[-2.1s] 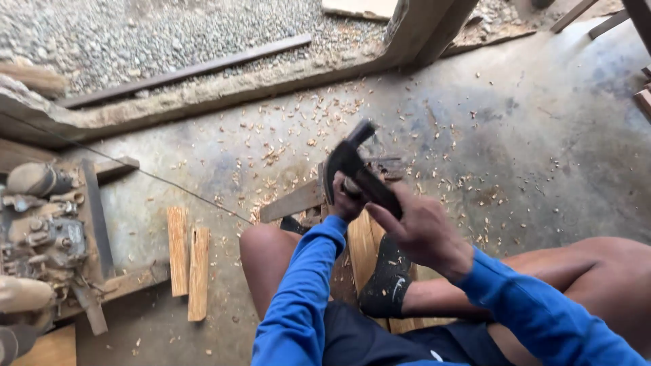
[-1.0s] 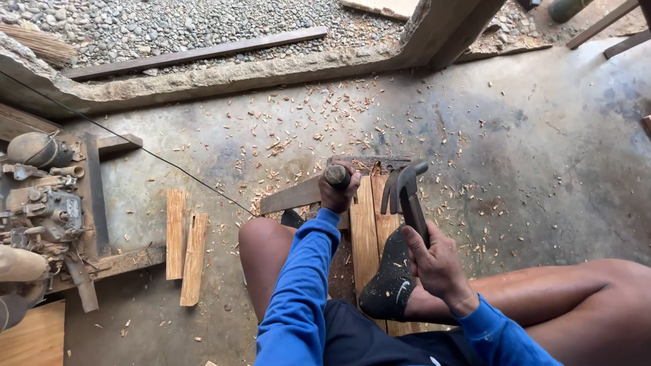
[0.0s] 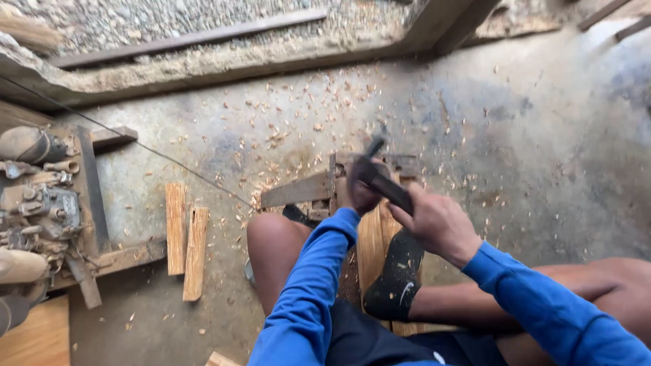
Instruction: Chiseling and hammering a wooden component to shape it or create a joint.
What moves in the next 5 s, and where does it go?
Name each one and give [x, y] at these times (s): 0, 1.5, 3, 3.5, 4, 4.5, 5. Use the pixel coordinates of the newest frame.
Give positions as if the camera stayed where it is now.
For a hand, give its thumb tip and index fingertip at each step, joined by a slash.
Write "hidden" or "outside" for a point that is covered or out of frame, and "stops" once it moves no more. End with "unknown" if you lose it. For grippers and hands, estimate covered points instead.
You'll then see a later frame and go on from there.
claw hammer: [382, 183] [443, 206] [435, 212] [465, 233] [449, 237] [432, 234] [439, 236]
wide chisel with black handle: [362, 181] [355, 169] [359, 155] [404, 246] [370, 262] [377, 260] [377, 260]
left hand: [387, 174]/[385, 174] [367, 173]/[361, 172] [355, 137]/[345, 135] [349, 184]/[314, 175] [322, 228]/[281, 229] [347, 192]/[326, 183] [347, 209]/[342, 197]
right hand: [406, 210]/[407, 203] [415, 245]/[434, 209] [431, 236]/[433, 242] [459, 248]/[450, 263] [442, 253]/[433, 265] [427, 250]/[421, 264] [435, 248]/[425, 260]

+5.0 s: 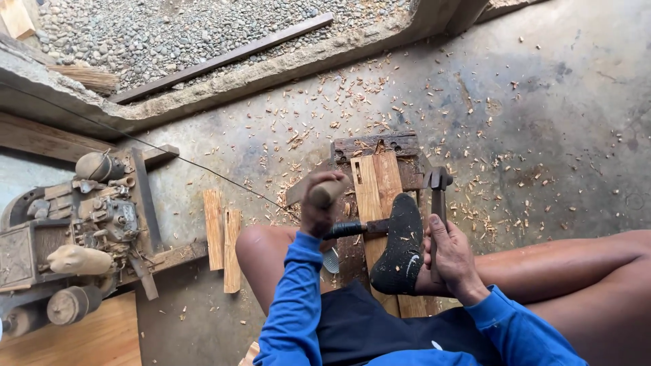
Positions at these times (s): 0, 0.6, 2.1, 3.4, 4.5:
claw hammer: [437, 206] [422, 227] [376, 285] [445, 199] [377, 158]
narrow chisel with wooden handle: [325, 195] [361, 213] [365, 222] [345, 143] [360, 156]
left hand: [343, 188]/[334, 176] [365, 231]/[370, 209] [366, 227]/[377, 215] [357, 145]/[353, 131] [376, 157]/[369, 144]
right hand: [433, 218]/[427, 232] [417, 250]/[425, 238] [404, 267]/[403, 262] [437, 217]/[445, 215] [382, 177]/[400, 167]

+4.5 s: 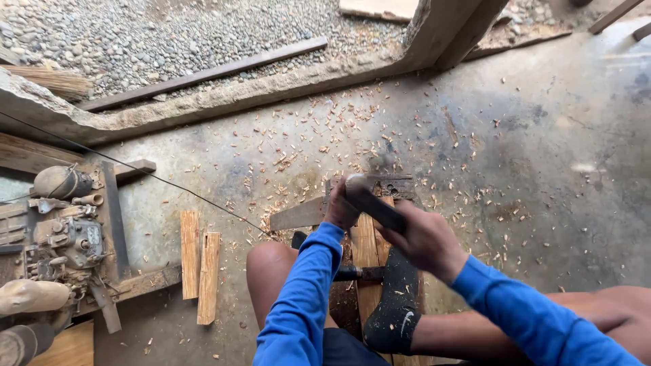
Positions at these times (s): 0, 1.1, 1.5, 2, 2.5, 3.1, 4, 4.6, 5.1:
claw hammer: [378, 208] [432, 250] [442, 246] [435, 244] [430, 245] [439, 247] [429, 207] [418, 70] [385, 99]
narrow chisel with wooden handle: [353, 191] [347, 164] [322, 159] [343, 176] [343, 162] [334, 176] [364, 167] [358, 167] [365, 169]
left hand: [369, 194]/[363, 180] [357, 144]/[347, 154] [335, 139]/[328, 140] [362, 168]/[353, 163] [358, 142]/[348, 139] [343, 150]/[341, 152] [382, 163]/[371, 153] [371, 160]/[363, 154] [380, 166]/[373, 155]
right hand: [383, 230]/[401, 221] [425, 267]/[420, 275] [439, 255]/[430, 272] [428, 260]/[424, 270] [424, 256]/[422, 271] [436, 256]/[431, 274] [428, 215]/[424, 234] [411, 88]/[414, 106] [385, 123]/[402, 138]

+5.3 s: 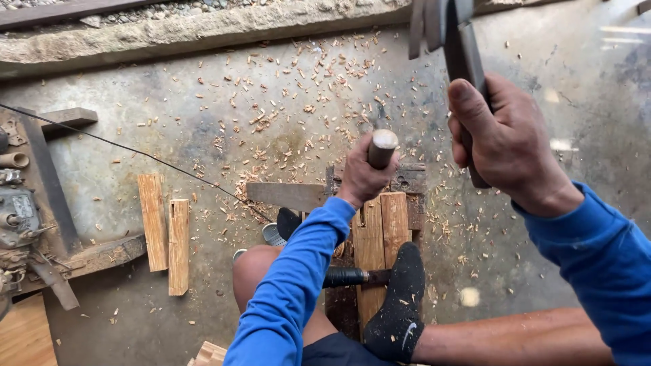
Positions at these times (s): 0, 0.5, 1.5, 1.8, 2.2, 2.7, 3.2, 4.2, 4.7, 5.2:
claw hammer: [463, 61] [474, 47] [425, 153] [456, 59] [404, 98] [422, 149] [453, 227] [433, 220] outside outside
narrow chisel with wooden handle: [379, 158] [379, 150] [383, 202] [358, 152] [365, 153] [381, 203] [353, 227] [357, 198] [355, 223] [347, 215]
left hand: [398, 155]/[390, 140] [396, 148]/[384, 137] [405, 209]/[395, 203] [381, 148]/[368, 143] [386, 157]/[375, 151] [394, 210]/[395, 192] [360, 230]/[368, 224] [386, 194]/[371, 188] [383, 212]/[370, 211] [372, 211]/[359, 207]
right hand: [453, 90]/[454, 115] [472, 63]/[466, 97] [428, 180]/[435, 182] [451, 102]/[447, 104] [409, 121]/[427, 131] [416, 168]/[429, 182] [447, 236]/[450, 254] [426, 237]/[429, 247] [554, 329]/[543, 285] outside

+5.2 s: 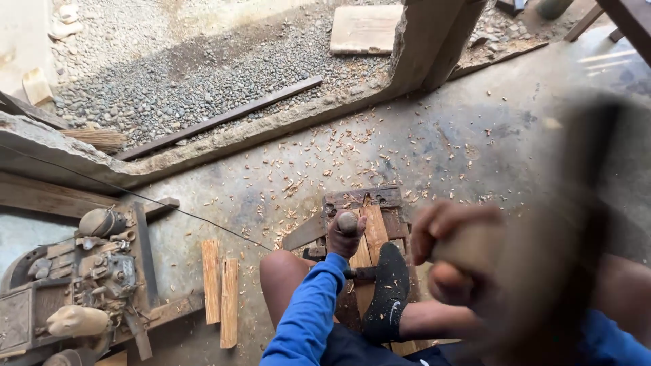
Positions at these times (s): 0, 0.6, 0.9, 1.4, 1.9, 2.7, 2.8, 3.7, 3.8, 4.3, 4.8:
claw hammer: [539, 239] [419, 248] [418, 236] [421, 240] [418, 245] [422, 248] [424, 248] [444, 303] [430, 301] [415, 316] [396, 312]
wide chisel with black handle: [359, 274] [359, 274] [359, 274] [359, 274] [359, 274] [240, 305] [200, 358] [274, 228] [299, 206] [348, 186] [355, 194]
narrow chisel with wooden handle: [347, 225] [342, 202] [279, 218] [312, 289] hidden hidden hidden hidden hidden hidden hidden
left hand: [365, 218]/[356, 218] [364, 195]/[353, 198] [291, 212]/[282, 208] [284, 253]/[282, 253] [279, 258]/[309, 244] [168, 282]/[191, 254] [101, 312]/[138, 269] [285, 195]/[270, 161] [318, 202]/[308, 167] [367, 203]/[361, 180] [372, 206]/[369, 186]
right hand: [407, 252]/[418, 221] [410, 257]/[411, 262] [409, 241]/[412, 256] [413, 241]/[414, 258] [411, 247]/[413, 263] [413, 244]/[413, 264] [414, 241]/[414, 260] [431, 310]/[433, 324] [420, 315]/[422, 328] [401, 337]/[407, 341] [387, 333]/[394, 333]

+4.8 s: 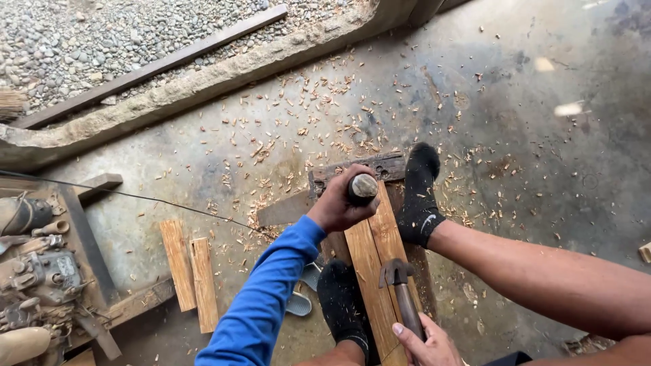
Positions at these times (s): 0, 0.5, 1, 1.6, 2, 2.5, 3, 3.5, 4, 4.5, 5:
claw hammer: [404, 300] [418, 265] [556, 233] [417, 223] [534, 238] [415, 247] [417, 253] [378, 200] [384, 212] [444, 256] [410, 252]
wide chisel with black handle: [361, 190] [377, 187] [374, 185] [356, 192] [354, 200] [337, 166] [360, 180] [349, 192] [352, 201] [307, 184] [318, 194]
left hand: [379, 198]/[374, 174] [391, 200]/[387, 175] [389, 196]/[384, 177] [373, 198]/[368, 178] [373, 203]/[364, 191] [356, 164]/[348, 157] [376, 179]/[370, 171] [370, 188]/[363, 182] [373, 193]/[367, 178] [319, 180]/[299, 159] [346, 185]/[335, 181]
right hand: [398, 326]/[403, 320] [407, 285]/[408, 284] [482, 261]/[468, 246] [389, 245]/[399, 235] [424, 281]/[438, 254] [408, 278]/[407, 261] [406, 276]/[408, 262] [381, 228]/[401, 223] [385, 238]/[403, 233] [436, 281]/[434, 289] [405, 275]/[405, 285]

